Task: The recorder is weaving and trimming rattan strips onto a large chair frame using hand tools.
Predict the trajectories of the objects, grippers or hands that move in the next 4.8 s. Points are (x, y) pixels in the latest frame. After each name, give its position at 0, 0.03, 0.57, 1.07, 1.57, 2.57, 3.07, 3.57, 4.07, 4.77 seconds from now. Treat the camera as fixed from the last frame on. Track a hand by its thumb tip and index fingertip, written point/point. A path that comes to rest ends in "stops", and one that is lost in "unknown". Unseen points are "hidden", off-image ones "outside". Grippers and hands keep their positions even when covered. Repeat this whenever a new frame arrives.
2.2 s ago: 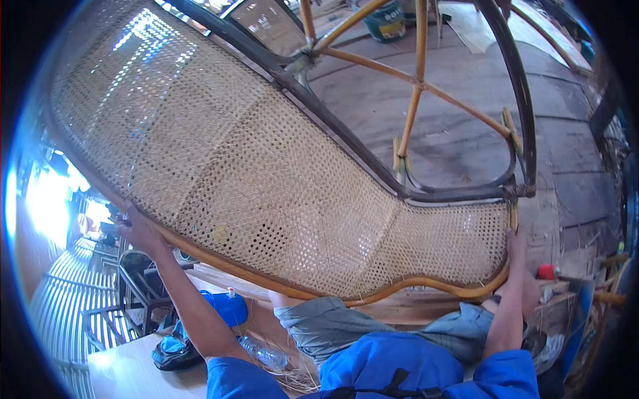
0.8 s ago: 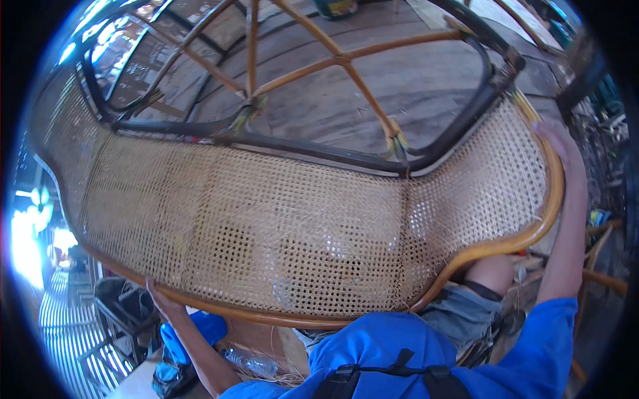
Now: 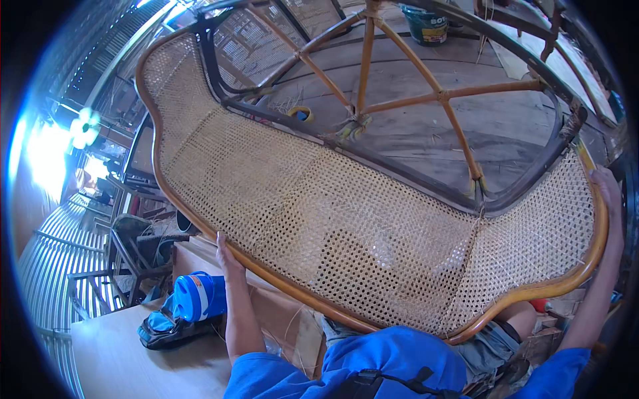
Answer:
large rattan chair frame with cane webbing: (324, 190) (326, 186) (329, 186) (336, 184) (340, 186) (367, 207) (373, 206) (388, 199) (401, 202) (403, 202)
left hand: (221, 235)/(226, 231) (224, 232)/(229, 228) (225, 226)/(232, 224) (229, 224)/(234, 221) (241, 198)/(246, 198) (249, 231)/(253, 239) (294, 244)/(294, 252) (468, 264)/(476, 277) (482, 237)/(481, 224) (479, 240)/(481, 235)
right hand: (593, 173)/(587, 174) (595, 171)/(592, 174) (594, 170)/(595, 176) (593, 166)/(595, 175) (598, 144)/(593, 147) (529, 267)/(546, 265) (528, 279)/(543, 276) (451, 300)/(463, 287) (459, 304)/(461, 298) (457, 306)/(460, 300)

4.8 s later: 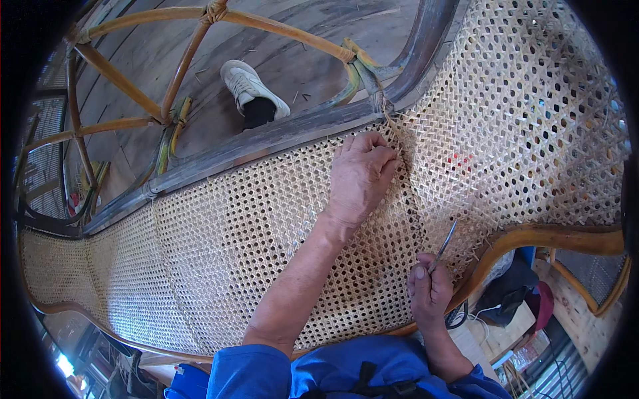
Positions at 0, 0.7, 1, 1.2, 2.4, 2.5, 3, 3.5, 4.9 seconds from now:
large rattan chair frame with cane webbing: (250, 195) (248, 188) (248, 188) (248, 188) (254, 199) (251, 186) (251, 181) (239, 186) (236, 192)
thin metal awl with wooden handle: (441, 250) (441, 250) (440, 252) (437, 252) (410, 244) (409, 252) (436, 298) hidden hidden
black loop-handled shears: (457, 314) (457, 314) (457, 314) (457, 314) (457, 314) (457, 314) (457, 314) (453, 299) (411, 217)
left hand: (393, 166)/(393, 158) (394, 121)/(377, 121) (387, 132)/(381, 127) (384, 136)/(381, 131) (381, 154)/(377, 151) (372, 148)/(368, 148) (358, 132)/(351, 127) (359, 122)/(352, 127) (383, 131)/(379, 126)
right hand: (418, 269)/(417, 257) (418, 268)/(417, 257) (418, 269)/(418, 256) (416, 269)/(417, 256) (407, 267)/(410, 253) (415, 279)/(418, 265) (428, 300)/(429, 295) (453, 293)/(462, 290) (395, 165)/(388, 188)

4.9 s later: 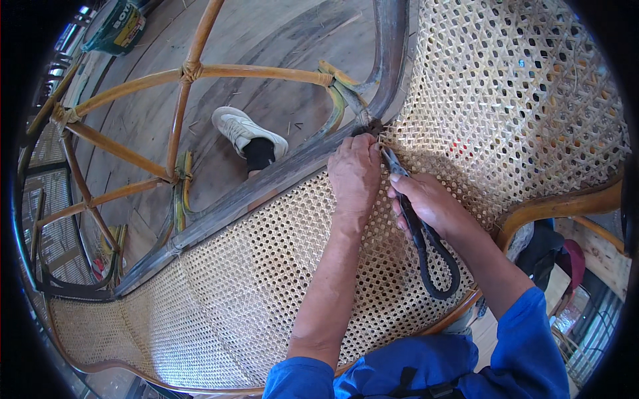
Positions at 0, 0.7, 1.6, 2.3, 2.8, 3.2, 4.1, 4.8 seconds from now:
large rattan chair frame with cane webbing: (255, 234) (257, 232) (253, 240) (252, 240) (252, 238) (249, 238) (243, 245) (243, 250)
black loop-handled shears: (417, 221) (421, 219) (483, 300) hidden hidden hidden hidden hidden
left hand: (375, 145)/(370, 140) (371, 147)/(367, 139) (373, 156)/(366, 147) (362, 142)/(359, 135) (371, 127)/(366, 121) stops
right hand: (394, 175)/(393, 198) (388, 176)/(394, 197) (482, 295)/(484, 287) (499, 273)/(498, 270) (405, 160)/(399, 143) (409, 147)/(404, 140) (407, 141)/(399, 131) (405, 134)/(405, 133)

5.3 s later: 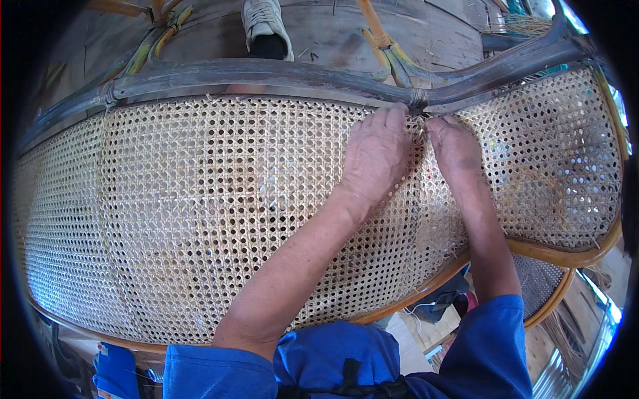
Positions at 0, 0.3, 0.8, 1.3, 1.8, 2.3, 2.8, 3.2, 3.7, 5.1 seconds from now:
large rattan chair frame with cane webbing: (220, 145) (220, 147) (220, 147) (223, 147) (218, 148) (243, 132) (220, 108) (201, 91) (209, 101) (198, 141)
left hand: (404, 138)/(401, 116) (399, 136)/(400, 112) (402, 145)/(412, 120) (401, 142)/(404, 117) (400, 142)/(406, 116) (384, 125)/(397, 110) (370, 121)/(391, 106) (352, 107)/(351, 91) (348, 120)/(352, 104) (382, 278)/(401, 264)
right hand: (434, 131)/(434, 128) (431, 136)/(426, 129) (437, 132)/(428, 121) (430, 136)/(423, 129) (440, 132)/(433, 124) (447, 281)/(445, 277) (389, 285)/(388, 283) (373, 283)/(379, 282) (386, 264)/(381, 261) (442, 275)/(442, 271)

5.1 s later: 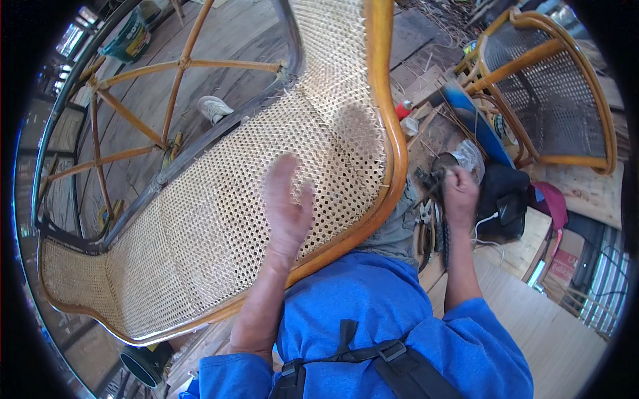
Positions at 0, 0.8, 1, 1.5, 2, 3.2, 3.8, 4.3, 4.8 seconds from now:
large rattan chair frame with cane webbing: (215, 185) (215, 185) (215, 185) (218, 175) (213, 166) (202, 166) stops
thin metal awl with wooden handle: hidden (350, 149) (359, 52) (291, 41) (297, 48) hidden hidden (288, 57) (278, 63)
left hand: (307, 183)/(298, 160) (318, 152)/(313, 147) (278, 99)/(265, 96) (302, 100)/(300, 98) (303, 101)/(294, 87) (287, 78)/(287, 77) (323, 104)/(316, 92) (320, 99)/(309, 88) (322, 101)/(309, 89)
right hand: (451, 172)/(451, 169) (357, 161)/(350, 152) (348, 57)/(337, 55) (279, 20)/(275, 36) (287, 21)/(285, 37) (314, 73)/(316, 74) (305, 75)/(314, 73) (270, 32)/(275, 44) (261, 37)/(270, 53)

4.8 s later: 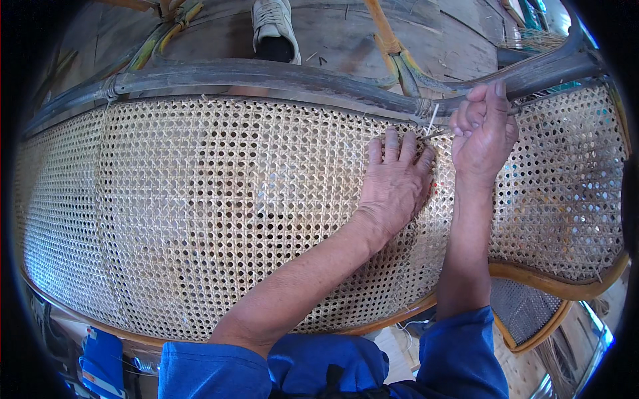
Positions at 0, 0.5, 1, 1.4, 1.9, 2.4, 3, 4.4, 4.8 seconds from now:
large rattan chair frame with cane webbing: (220, 145) (223, 144) (216, 151) (206, 151) (211, 148) (222, 147) (229, 142) (255, 122) (257, 124)
thin metal awl with wooden handle: (469, 124) (465, 115) (466, 119) (464, 107) (540, 166) (486, 142) (487, 146) (487, 158) (487, 160)
left hand: (428, 177)/(428, 146) (429, 176)/(428, 146) (429, 172)/(428, 140) (426, 172)/(424, 143) (422, 169)/(410, 137) (412, 172)/(413, 148) (410, 172)/(413, 151) (422, 136)/(415, 129) (420, 135)/(414, 128)
right hand: (503, 84)/(473, 96) (480, 66)/(457, 85) (467, 80)/(447, 104) (461, 75)/(446, 96) (585, 144)/(551, 137) (524, 112)/(496, 117) (524, 122)/(496, 122) (505, 132)/(473, 129) (503, 132)/(471, 130)

